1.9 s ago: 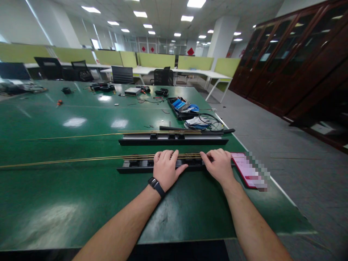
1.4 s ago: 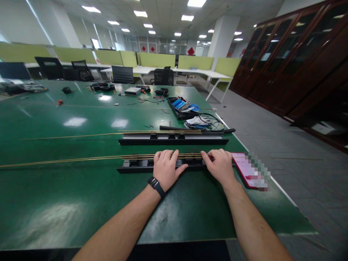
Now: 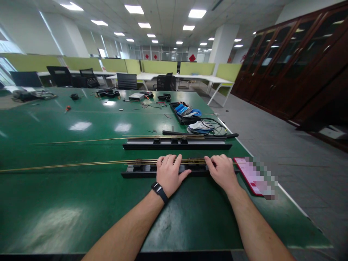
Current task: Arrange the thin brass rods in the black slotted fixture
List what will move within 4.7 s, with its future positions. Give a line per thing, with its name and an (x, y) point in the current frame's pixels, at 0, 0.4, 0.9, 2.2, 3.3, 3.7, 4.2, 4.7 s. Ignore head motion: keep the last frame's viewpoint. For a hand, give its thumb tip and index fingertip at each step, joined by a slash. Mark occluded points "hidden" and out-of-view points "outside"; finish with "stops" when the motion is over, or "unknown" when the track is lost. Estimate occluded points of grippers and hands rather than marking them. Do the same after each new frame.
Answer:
right hand: (206, 158)/(212, 167) (205, 158)/(212, 167) (206, 158)/(212, 167) (206, 158)/(209, 165) (208, 157)/(208, 164) (210, 157)/(211, 163) (208, 157)/(209, 161) (208, 157)/(208, 159)

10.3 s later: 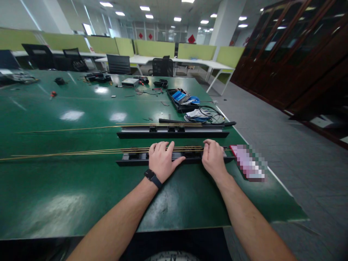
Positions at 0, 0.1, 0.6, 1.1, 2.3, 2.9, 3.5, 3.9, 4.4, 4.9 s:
right hand: (207, 145)/(203, 143) (204, 145)/(201, 143) (204, 145)/(202, 144) (207, 144)/(205, 143) (207, 144)/(204, 143) (207, 144)/(206, 142) (211, 142)/(211, 142) (215, 143)/(215, 142) (216, 142)/(216, 142) (218, 142)/(218, 142)

